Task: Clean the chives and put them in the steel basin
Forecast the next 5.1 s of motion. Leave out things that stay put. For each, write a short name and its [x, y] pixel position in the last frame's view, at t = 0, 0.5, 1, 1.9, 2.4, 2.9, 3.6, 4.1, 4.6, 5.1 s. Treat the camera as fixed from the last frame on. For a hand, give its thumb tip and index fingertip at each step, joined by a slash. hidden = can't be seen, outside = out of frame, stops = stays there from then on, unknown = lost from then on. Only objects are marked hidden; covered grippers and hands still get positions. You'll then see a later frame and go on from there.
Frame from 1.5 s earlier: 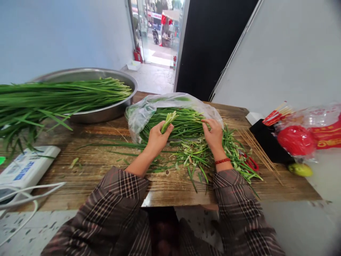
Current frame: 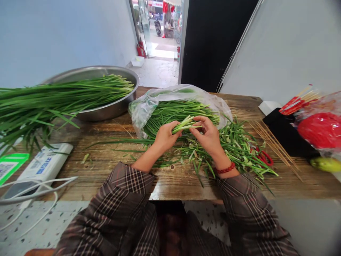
bunch of green chives: [178, 128] [180, 129] [180, 131] [181, 132] [183, 132] [168, 121] [179, 129] [179, 129] [176, 126] [169, 125]
left hand: [183, 129]/[180, 135] [181, 131]/[181, 132] [182, 134]/[182, 135] [184, 134]/[184, 134] [181, 137]/[183, 134] [175, 120]/[174, 123] [181, 130]/[178, 134] [182, 130]/[178, 135] [180, 127]/[177, 131] [168, 124]/[173, 117]
right hand: [191, 129]/[194, 121] [195, 130]/[192, 123] [191, 130]/[190, 129] [195, 127]/[194, 131] [206, 118]/[205, 114] [208, 119]/[204, 123] [193, 129]/[195, 130] [191, 130]/[192, 132] [212, 118]/[210, 130] [225, 119]/[224, 109]

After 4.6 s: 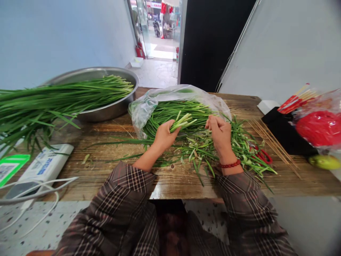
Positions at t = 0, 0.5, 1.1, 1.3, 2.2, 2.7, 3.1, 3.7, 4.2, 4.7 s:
bunch of green chives: [176, 126] [169, 124] [170, 122] [174, 126] [177, 127] [180, 130] stops
left hand: [180, 126]/[177, 130] [168, 123]/[173, 117] [176, 121]/[177, 120] [181, 125]/[185, 120] [185, 129]/[182, 134] stops
right hand: [212, 117]/[210, 129] [225, 118]/[223, 108] [210, 119]/[209, 110] [198, 127]/[197, 115] [191, 129]/[190, 126] [195, 131]/[193, 124] [202, 127]/[198, 123] [198, 123]/[196, 126] [191, 127]/[190, 129] [199, 128]/[197, 124]

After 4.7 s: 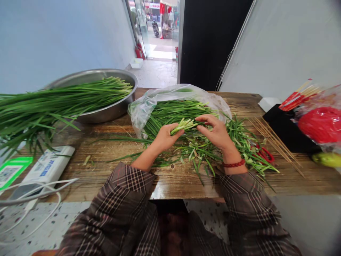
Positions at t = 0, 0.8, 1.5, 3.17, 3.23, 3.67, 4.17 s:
bunch of green chives: [178, 129] [169, 120] [175, 126] hidden [243, 101] [224, 118] [225, 118]
left hand: [185, 131]/[184, 133] [174, 121]/[174, 124] [174, 130]/[177, 122] [178, 142]/[182, 138] [178, 137]/[180, 135] [173, 132]/[169, 132] [176, 136]/[178, 142]
right hand: [198, 127]/[195, 124] [187, 132]/[190, 115] [187, 112]/[179, 118] unknown

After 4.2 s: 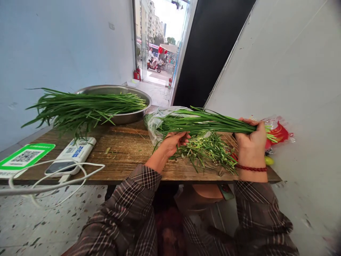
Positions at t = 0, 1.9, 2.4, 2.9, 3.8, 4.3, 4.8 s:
bunch of green chives: [213, 123] [199, 127] [196, 128] [198, 128] [201, 127] [202, 128] [203, 129]
left hand: [187, 131]/[188, 135] [177, 133]/[175, 134] [177, 133]/[176, 136] [177, 135]/[175, 139] [159, 129]/[158, 133] [186, 134]/[188, 131] [191, 138]/[193, 135]
right hand: [256, 121]/[256, 128] [236, 126]/[236, 129] [237, 123]/[235, 128] [240, 122]/[236, 127] [244, 123]/[243, 128] [244, 121]/[238, 126] [246, 120]/[237, 126]

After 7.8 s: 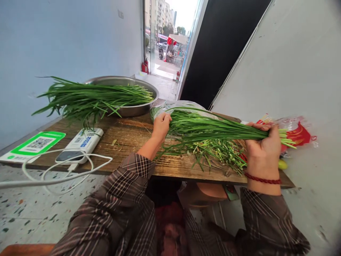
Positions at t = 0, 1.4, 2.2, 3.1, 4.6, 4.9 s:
bunch of green chives: [220, 129] [213, 126] [228, 127] [244, 124] [103, 91] [108, 92]
right hand: [273, 123]/[271, 130] [274, 121]/[274, 129] [285, 123]/[283, 130] unknown

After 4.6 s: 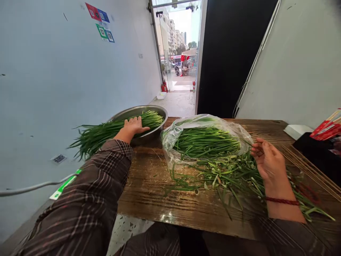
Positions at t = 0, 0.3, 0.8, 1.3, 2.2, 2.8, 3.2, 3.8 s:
small bunch of green chives: hidden hidden [212, 143] [205, 140] [209, 155] [212, 162] [214, 162] [220, 162]
left hand: [148, 127]/[139, 115] [154, 119]/[149, 109] [214, 149]/[213, 133] [199, 141]/[198, 137] [201, 148]/[203, 145] [208, 159]/[209, 158] [205, 151]/[207, 148] [219, 166]/[221, 163]
right hand: [263, 143]/[257, 141] [262, 142]/[257, 143] [251, 142]/[247, 142] [253, 142]/[248, 141] [232, 151]/[230, 154] [226, 171]/[226, 169] [237, 152]/[234, 152] [236, 151]/[232, 153]

